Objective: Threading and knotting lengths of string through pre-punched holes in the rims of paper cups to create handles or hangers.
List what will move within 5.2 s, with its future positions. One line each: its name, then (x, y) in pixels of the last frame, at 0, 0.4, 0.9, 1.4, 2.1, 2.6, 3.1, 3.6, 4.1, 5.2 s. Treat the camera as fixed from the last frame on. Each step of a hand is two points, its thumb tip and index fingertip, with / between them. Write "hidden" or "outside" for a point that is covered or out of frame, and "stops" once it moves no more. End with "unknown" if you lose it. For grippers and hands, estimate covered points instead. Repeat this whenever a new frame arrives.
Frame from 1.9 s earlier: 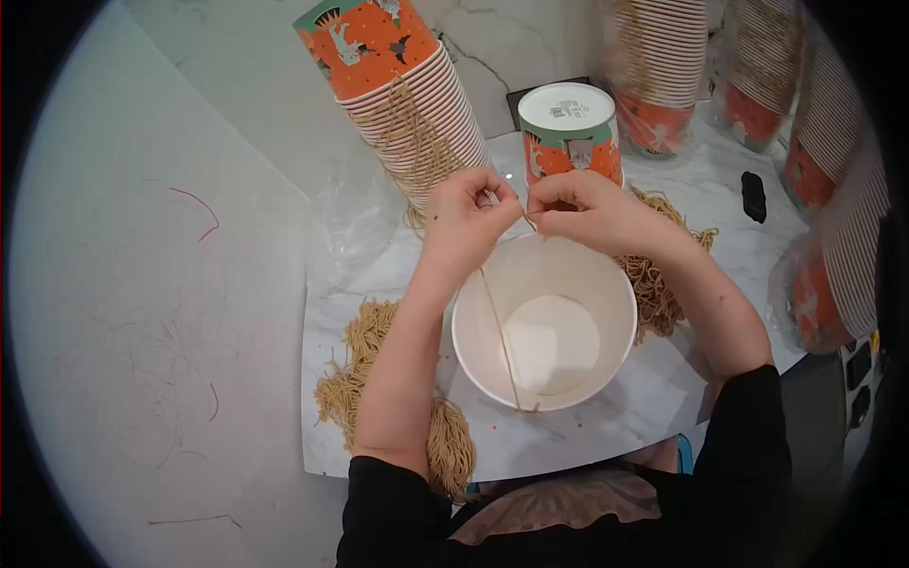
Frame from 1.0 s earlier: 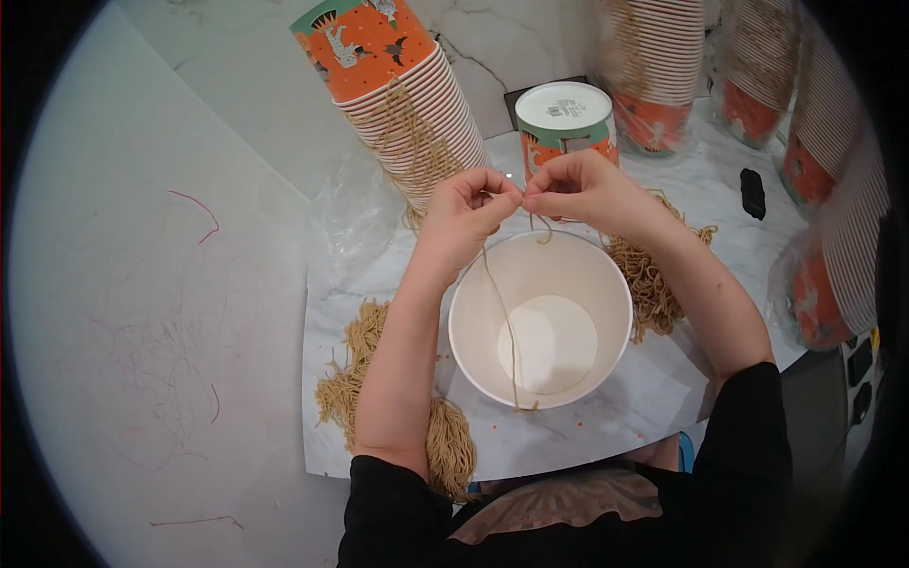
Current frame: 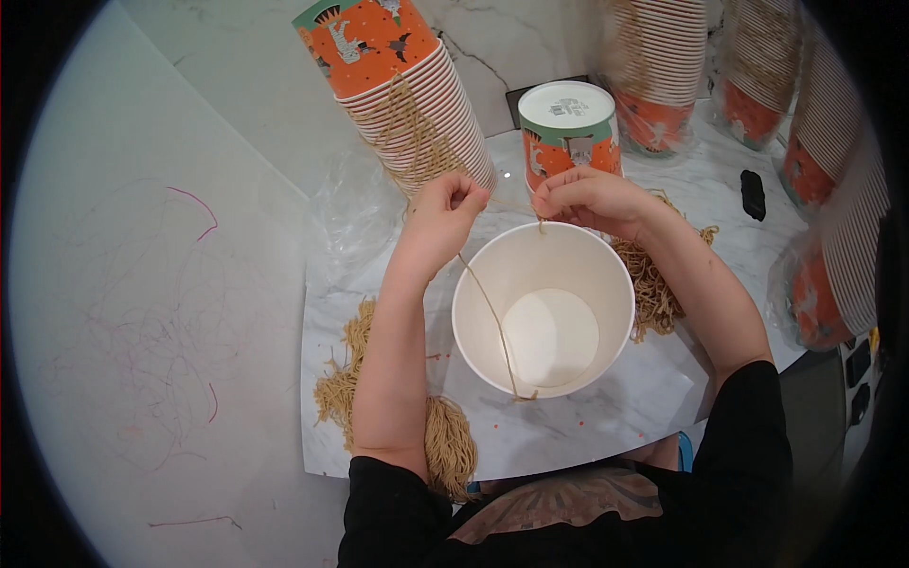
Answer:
orange Halloween paper cup: (544, 311) (542, 312) (537, 326) (515, 320) (518, 306) (518, 306) (556, 243) (452, 139) (266, 85) (369, 32)
length of tan twine: (484, 293) (477, 293) (469, 303) (465, 300) (455, 295) (455, 295) hidden hidden hidden hidden
left hand: (481, 192)/(476, 202) (469, 208)/(460, 215) (470, 217)/(457, 224) unknown
right hand: (540, 207)/(542, 213) (542, 222)/(534, 226) (541, 238)/(532, 240) (542, 239)/(534, 240) (578, 158)/(577, 154) (623, 116)/(626, 113) (640, 116)/(637, 107) (542, 261)/(518, 45) (239, 88)/outside (335, 22)/outside

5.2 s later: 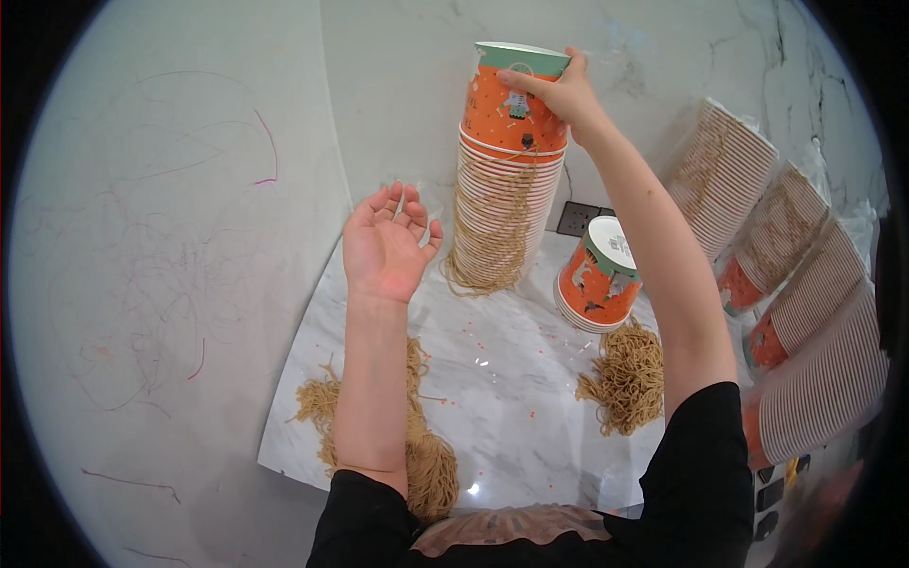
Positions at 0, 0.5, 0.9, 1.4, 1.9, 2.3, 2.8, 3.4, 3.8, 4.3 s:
orange Halloween paper cup: (599, 271) (599, 271) (599, 271) (597, 272) (606, 275) (603, 271) (627, 239) (627, 279) (583, 323) (566, 352)
short stack of orange paper cups: (587, 324) (587, 324) (587, 324) (587, 324) (590, 331) (584, 329) (573, 295) (579, 263) (615, 256) (615, 256)
left hand: (386, 191)/(398, 190) (392, 195)/(400, 193) (395, 200)/(402, 197) (504, 252)/(506, 253) (556, 304)/(560, 306) (553, 306)/(555, 303) (544, 299)/(529, 289) (544, 291)/(545, 282) (520, 246)/(523, 245) (582, 340)/(582, 304)
right hand: (503, 78)/(574, 57) (503, 89)/(573, 60) (583, 218)/(607, 174) (604, 270)/(624, 262) (621, 258)/(640, 254) (624, 254)/(641, 251) (665, 227)/(675, 237) (693, 239)/(685, 244) (614, 268)/(626, 283) (581, 292)/(600, 301)

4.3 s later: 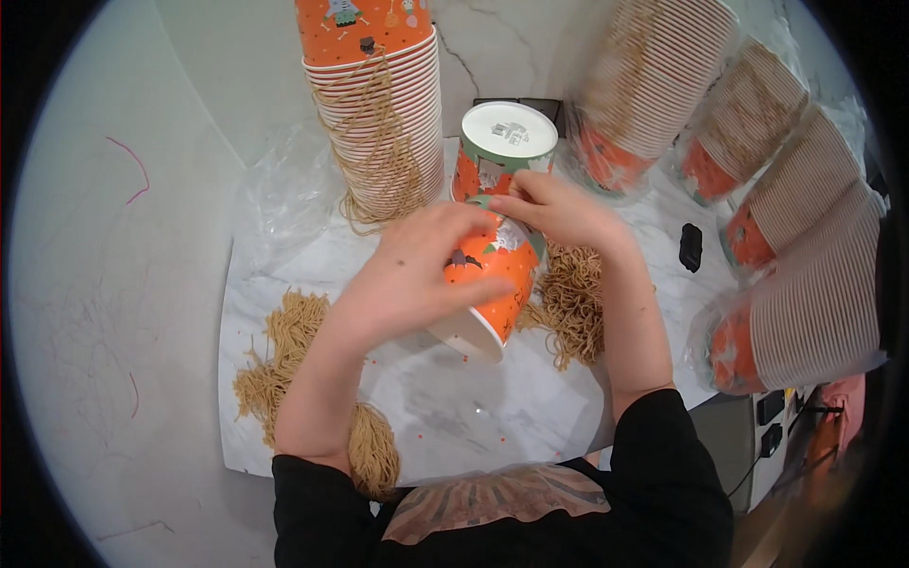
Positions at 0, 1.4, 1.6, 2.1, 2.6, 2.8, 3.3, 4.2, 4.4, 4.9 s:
orange Halloween paper cup: (490, 278) (490, 295) (490, 295) (490, 295) (490, 295) (490, 295) (490, 295) (474, 282) (473, 281) (482, 254)
length of tan twine: hidden (529, 237) (492, 221) (487, 193) (473, 205) (460, 203) (451, 207) (455, 219) (454, 214) (464, 205)
left hand: (493, 270)/(488, 221) (517, 253)/(517, 219) (479, 235)/(489, 227) (441, 204)/(450, 212) (436, 197)/(450, 217) (433, 190)/(449, 218) (436, 190)/(448, 230) (413, 259)/(399, 276) (428, 263)/(423, 268) (449, 220)/(464, 201)
right hand: (493, 203)/(524, 208) (549, 240)/(552, 231) (512, 228)/(518, 217) (528, 173)/(519, 193) (472, 231)/(472, 193) (479, 207)/(485, 198) (475, 223)/(475, 203) (472, 210)/(473, 206) (469, 217)/(476, 210) (480, 201)/(486, 195)

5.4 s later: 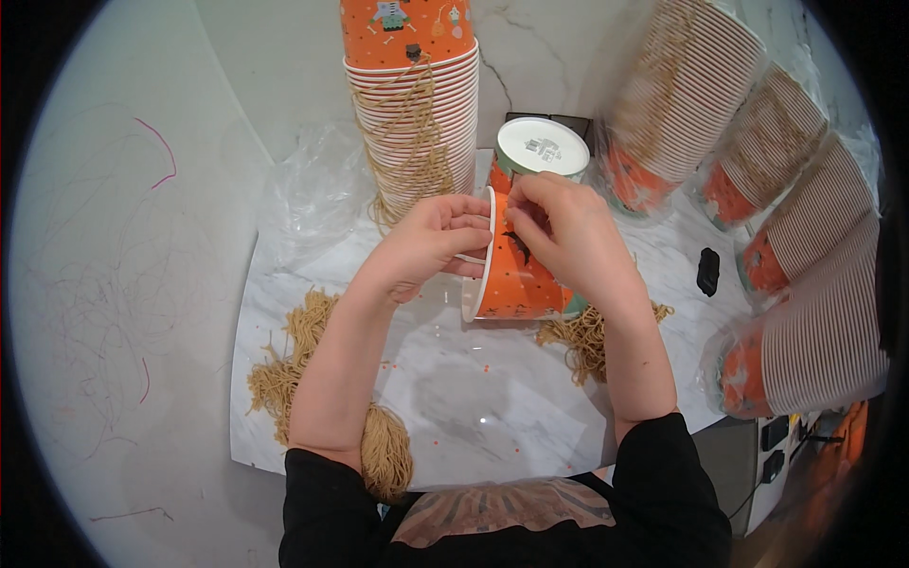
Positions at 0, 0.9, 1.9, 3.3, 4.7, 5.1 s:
orange Halloween paper cup: (524, 267) (523, 270) (472, 317) (506, 386) (517, 345) (516, 345)
length of tan twine: (506, 212) (503, 222) (492, 233) (486, 306) (473, 267) (477, 258)
left hand: (493, 231)/(500, 215) (497, 231)/(510, 229) (467, 240)/(459, 238) (494, 279)/(524, 254) (463, 269)/(459, 268) (466, 259)/(460, 257)
right hand: (519, 212)/(527, 208) (516, 221)/(522, 215) (512, 220)/(507, 213) (506, 313)/(502, 304) (503, 263)/(502, 256) (500, 237)/(501, 234)

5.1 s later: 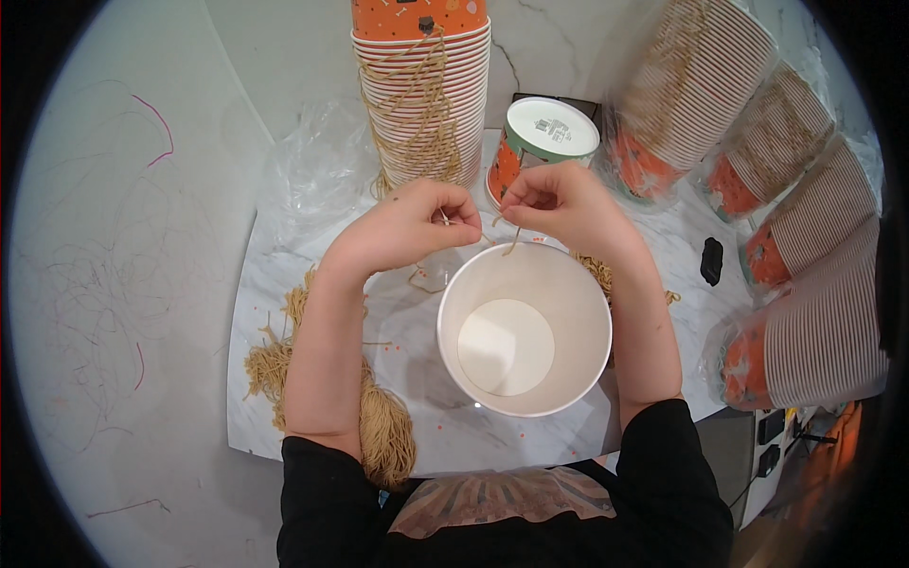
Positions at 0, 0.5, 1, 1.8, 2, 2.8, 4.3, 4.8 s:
left hand: (475, 238)/(468, 236) (489, 225)/(484, 226) (491, 228)/(484, 219) (489, 222)/(493, 225) (488, 219)/(489, 219) (485, 218)/(487, 217) (485, 219)/(489, 218) (485, 231)/(493, 229)
right hand: (509, 217)/(511, 214) (505, 220)/(510, 222) (506, 224)/(507, 224) (508, 234)/(513, 218) (501, 245)/(515, 233) (501, 234)/(512, 226) (498, 234)/(507, 222) (505, 244)/(512, 234)

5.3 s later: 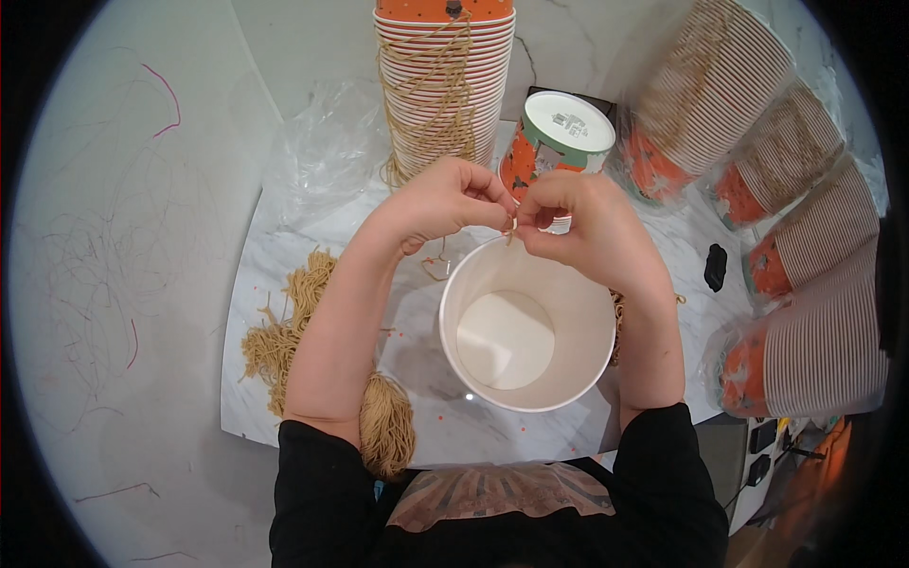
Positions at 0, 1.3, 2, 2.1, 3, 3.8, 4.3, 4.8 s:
orange Halloween paper cup: (527, 322) (537, 287) (538, 283) (537, 282) (534, 283) (530, 279) stops
length of tan twine: (511, 230) (537, 191) (529, 197) (525, 200) (519, 194) stops
left hand: (503, 224)/(510, 217) (534, 179)/(534, 172) (527, 186)/(523, 178) (523, 186)/(516, 177) (515, 193)/(506, 182) (511, 193)/(510, 196) (504, 172)/(501, 183) (512, 183)/(508, 192)
right hand: (531, 236)/(536, 225) (548, 180)/(555, 181) (536, 186)/(539, 189) (530, 189)/(536, 190) (526, 189)/(525, 189) (525, 189)/(524, 186) stops

